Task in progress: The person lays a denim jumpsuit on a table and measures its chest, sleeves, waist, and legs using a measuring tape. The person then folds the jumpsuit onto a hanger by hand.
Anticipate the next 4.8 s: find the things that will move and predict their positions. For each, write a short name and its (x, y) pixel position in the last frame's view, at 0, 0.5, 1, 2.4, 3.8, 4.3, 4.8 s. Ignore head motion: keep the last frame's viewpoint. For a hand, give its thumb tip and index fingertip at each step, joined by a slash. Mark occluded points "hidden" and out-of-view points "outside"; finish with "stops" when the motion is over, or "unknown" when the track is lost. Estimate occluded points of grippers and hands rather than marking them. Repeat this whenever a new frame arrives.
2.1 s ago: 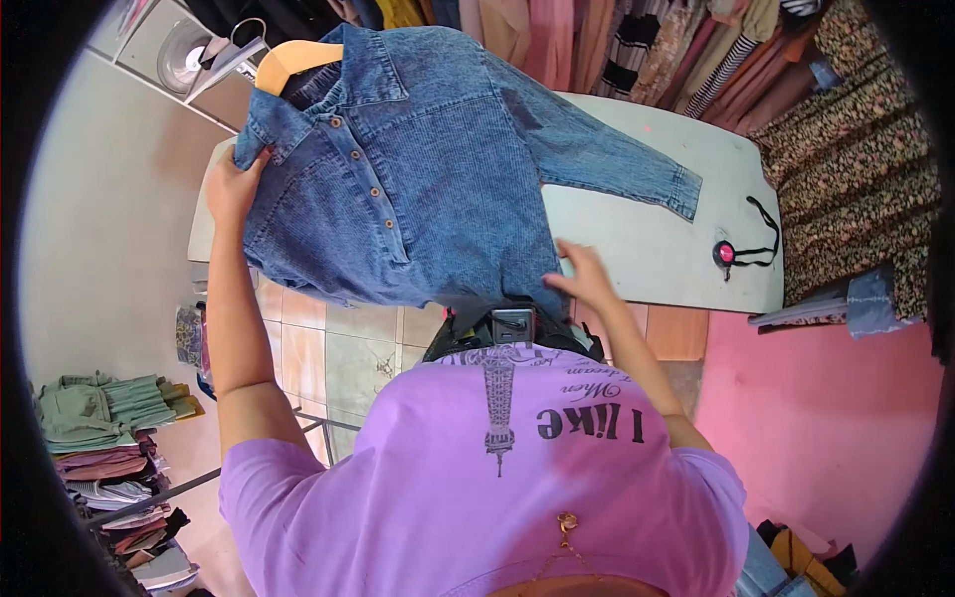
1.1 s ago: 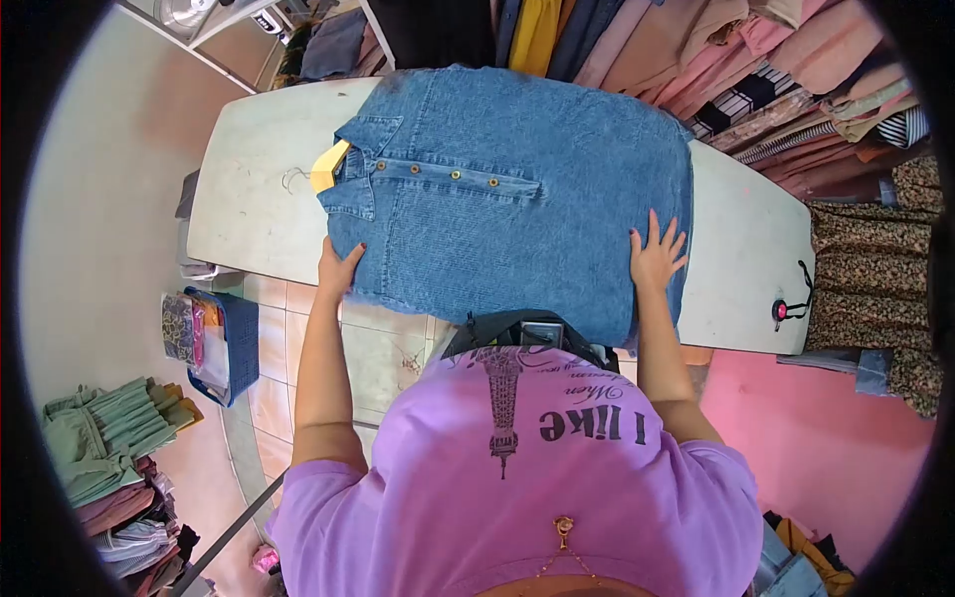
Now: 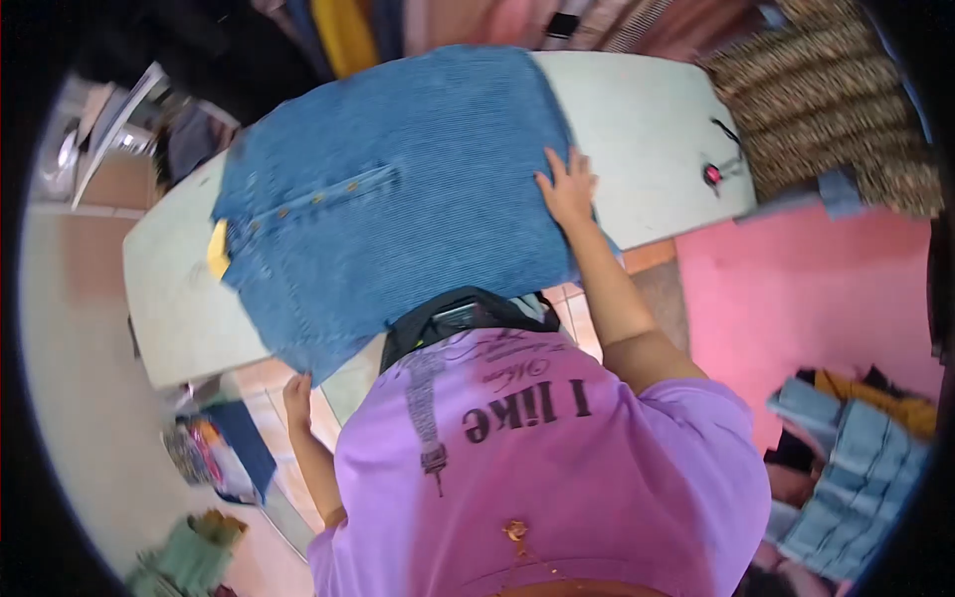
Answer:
blue denim jumpsuit with wooden hanger: (403, 201) (357, 257) (357, 257) (333, 245) (299, 243) stops
black and pink tape measure: (712, 175) (685, 168) (738, 223) (392, 300) (243, 294) (249, 284) (249, 277)
left hand: (310, 382)/(312, 381) (313, 432)/(313, 435) (246, 347)/(244, 345) (258, 260)/(233, 262) (259, 266)/(257, 263) (271, 273)/(260, 264) (283, 267)/(256, 258)
right hand: (544, 174)/(559, 148) (683, 167)/(697, 158) (748, 209)/(744, 204) (477, 261)/(477, 260) (342, 266)/(337, 249) (339, 262)/(337, 243) (328, 259)/(326, 241)

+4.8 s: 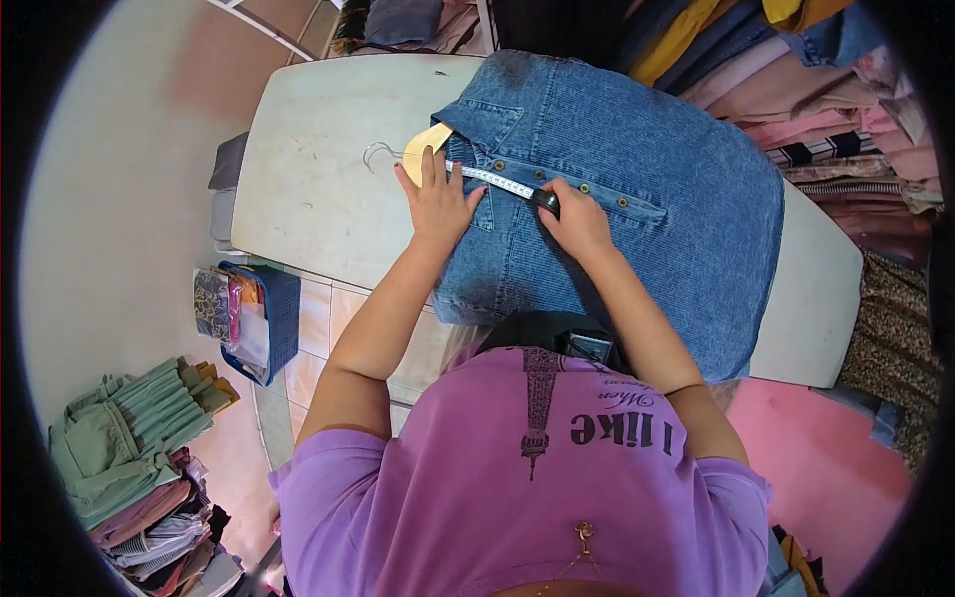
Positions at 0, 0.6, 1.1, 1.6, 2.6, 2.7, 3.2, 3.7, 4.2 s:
black and pink tape measure: (546, 201) (559, 187) (564, 186) (613, 197) (675, 211) (673, 211) (704, 217) (727, 229) (734, 237)
left hand: (483, 186)/(453, 160) (479, 191)/(460, 160) (479, 193)/(463, 154) (484, 190)/(483, 159) (483, 175)/(479, 140) (479, 174)/(482, 142) (447, 166)/(445, 135) (412, 161)/(408, 133) unknown
right hand: (543, 209)/(550, 192) (557, 195)/(562, 180) (561, 194)/(567, 180) (610, 202)/(615, 188) (670, 216)/(675, 204) (667, 215)/(672, 203) (696, 221)/(701, 210) (719, 236)/(723, 220) (732, 249)/(733, 233)

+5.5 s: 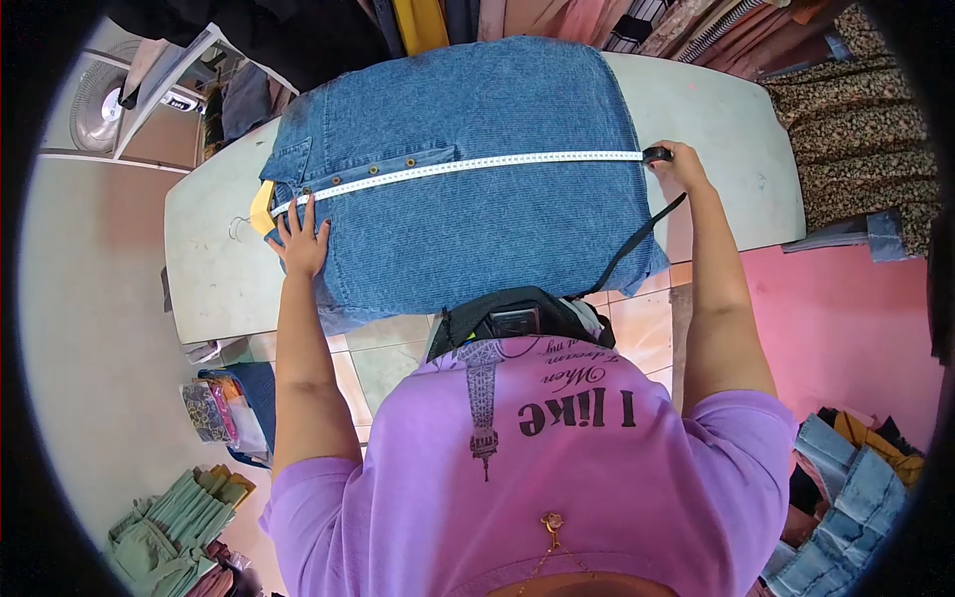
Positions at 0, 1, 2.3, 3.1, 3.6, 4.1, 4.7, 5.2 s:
blue denim jumpsuit with wooden hanger: (463, 182) (463, 182) (463, 182) (402, 211) (436, 200) (424, 191) (419, 145) (410, 162)
black and pink tape measure: (657, 155) (664, 146) (722, 149) (740, 165) stops
right hand: (655, 166)/(650, 150) (650, 155)/(652, 141) (702, 140)/(706, 121) (633, 241)/(637, 241) (714, 151)/(723, 160) (632, 114)/(630, 93) (645, 107)/(641, 93) (679, 163)/(675, 128)

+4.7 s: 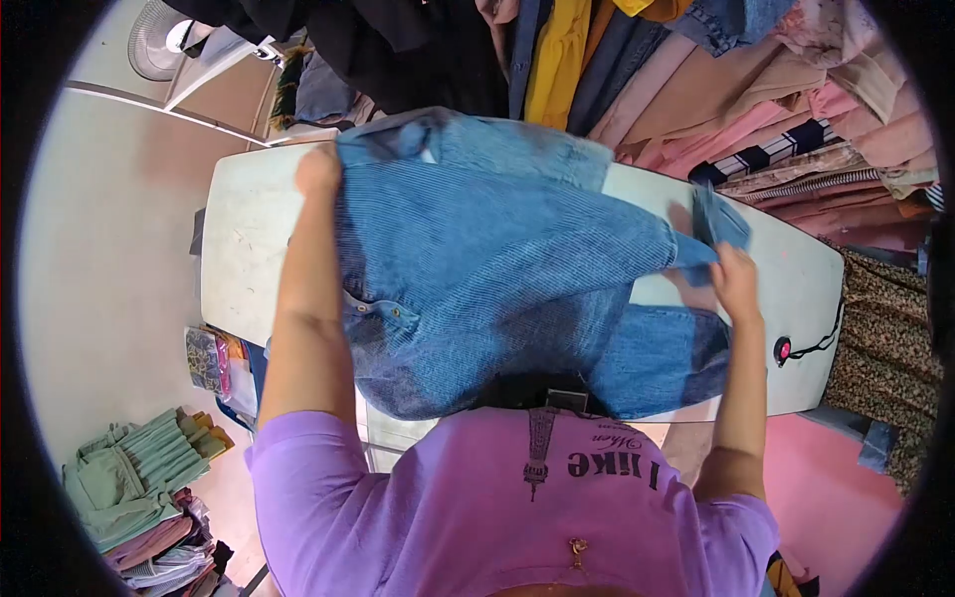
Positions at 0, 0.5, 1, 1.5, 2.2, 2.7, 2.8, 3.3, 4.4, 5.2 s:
blue denim jumpsuit with wooden hanger: (500, 269) (491, 303) (493, 322) (500, 277) (498, 286) (497, 287) (504, 278) (537, 256) (508, 231) (523, 232)
left hand: (328, 145)/(323, 156) (317, 199)/(298, 176) (300, 247)/(287, 241) (305, 318)/(303, 309) (429, 293)/(433, 271) (395, 238)/(406, 219) (414, 221)/(424, 194) (408, 247)/(402, 217) (457, 295)/(470, 285) (528, 313)/(538, 258)
right hand: (717, 265)/(720, 251) (723, 323)/(735, 293) (712, 314)/(729, 287) (656, 300)/(671, 273) unknown

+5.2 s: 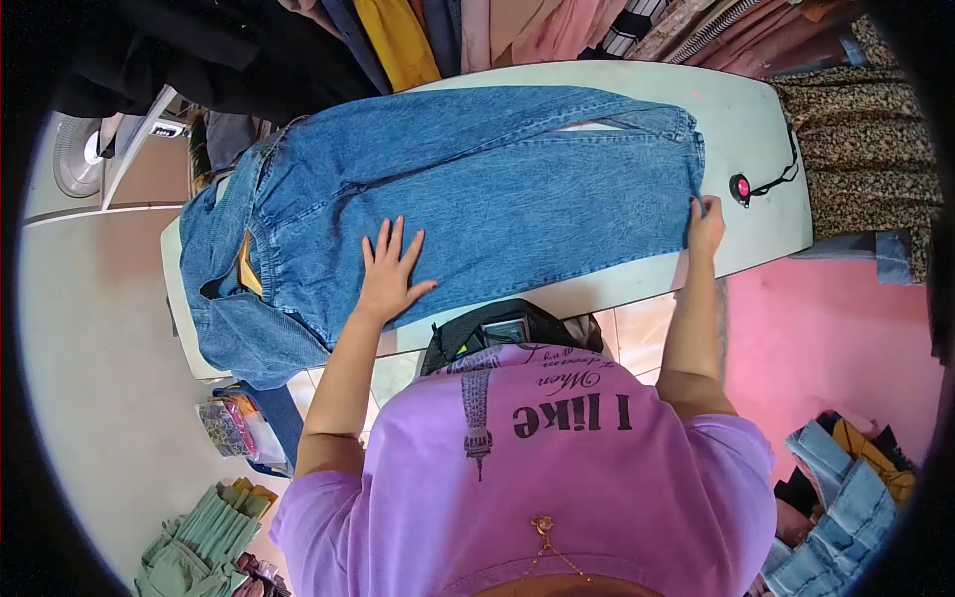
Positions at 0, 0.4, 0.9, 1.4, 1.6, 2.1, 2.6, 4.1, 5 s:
blue denim jumpsuit with wooden hanger: (425, 209) (410, 233) (409, 235) (422, 231) (419, 229) (424, 231) (424, 231) (401, 244) (380, 254)
black and pink tape measure: (740, 188) (740, 188) (740, 188) (740, 188) (740, 188) (740, 188) (740, 188) (768, 310) (389, 287)
left hand: (432, 282)/(418, 230) (401, 344)/(397, 319) (408, 248)/(412, 236) (422, 206)/(427, 187) (411, 186)/(410, 162) (376, 325)/(346, 298) (348, 274)/(322, 251) (298, 318)/(281, 310) (362, 292)/(366, 292)
right hand: (693, 198)/(707, 197) (670, 209)/(686, 190) (640, 182)/(652, 161) (640, 187)/(652, 164) (638, 185)/(650, 162) (650, 205)/(668, 185) (646, 196)/(665, 178) (780, 290)/(783, 266) (384, 305)/(379, 290)

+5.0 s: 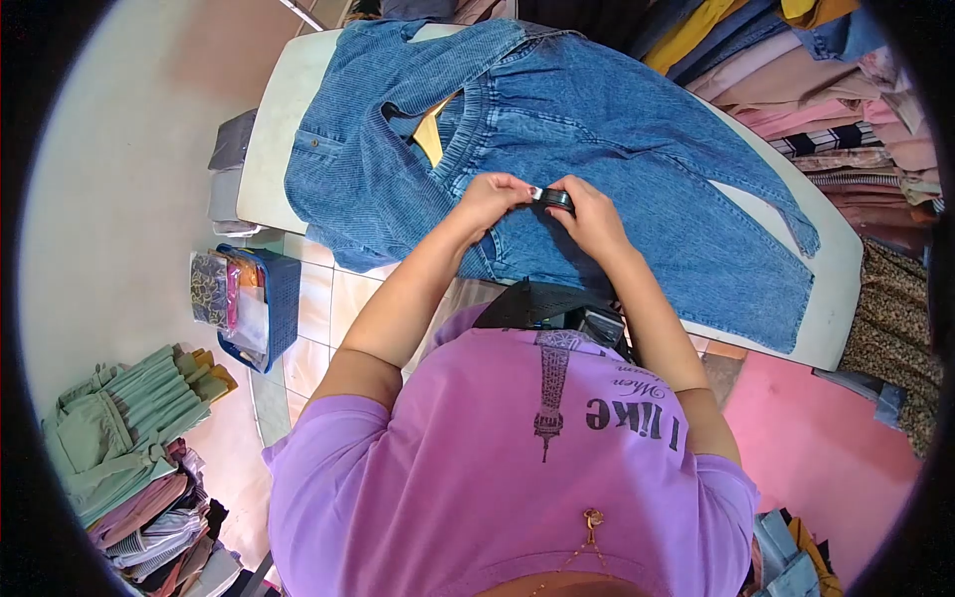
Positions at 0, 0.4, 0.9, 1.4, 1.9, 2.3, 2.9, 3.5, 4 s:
black and pink tape measure: (554, 197) (568, 177) (570, 175) (566, 168) (565, 164) (598, 170) (655, 199) (669, 208) (688, 223)
left hand: (524, 185)/(523, 189) (450, 127)/(443, 124) (486, 168)/(474, 134) (485, 163)/(467, 129) (490, 168)/(479, 129) (494, 163)/(479, 128) (494, 167)/(494, 135) (494, 162)/(484, 132) (499, 163)/(503, 140)
right hand: (553, 209)/(560, 192) (563, 183)/(571, 170) (563, 180)/(571, 167) (560, 175)/(568, 162) (563, 172)/(570, 160) (593, 176)/(600, 165) (649, 206)/(656, 192) (664, 216)/(672, 202) (687, 232)/(694, 217)

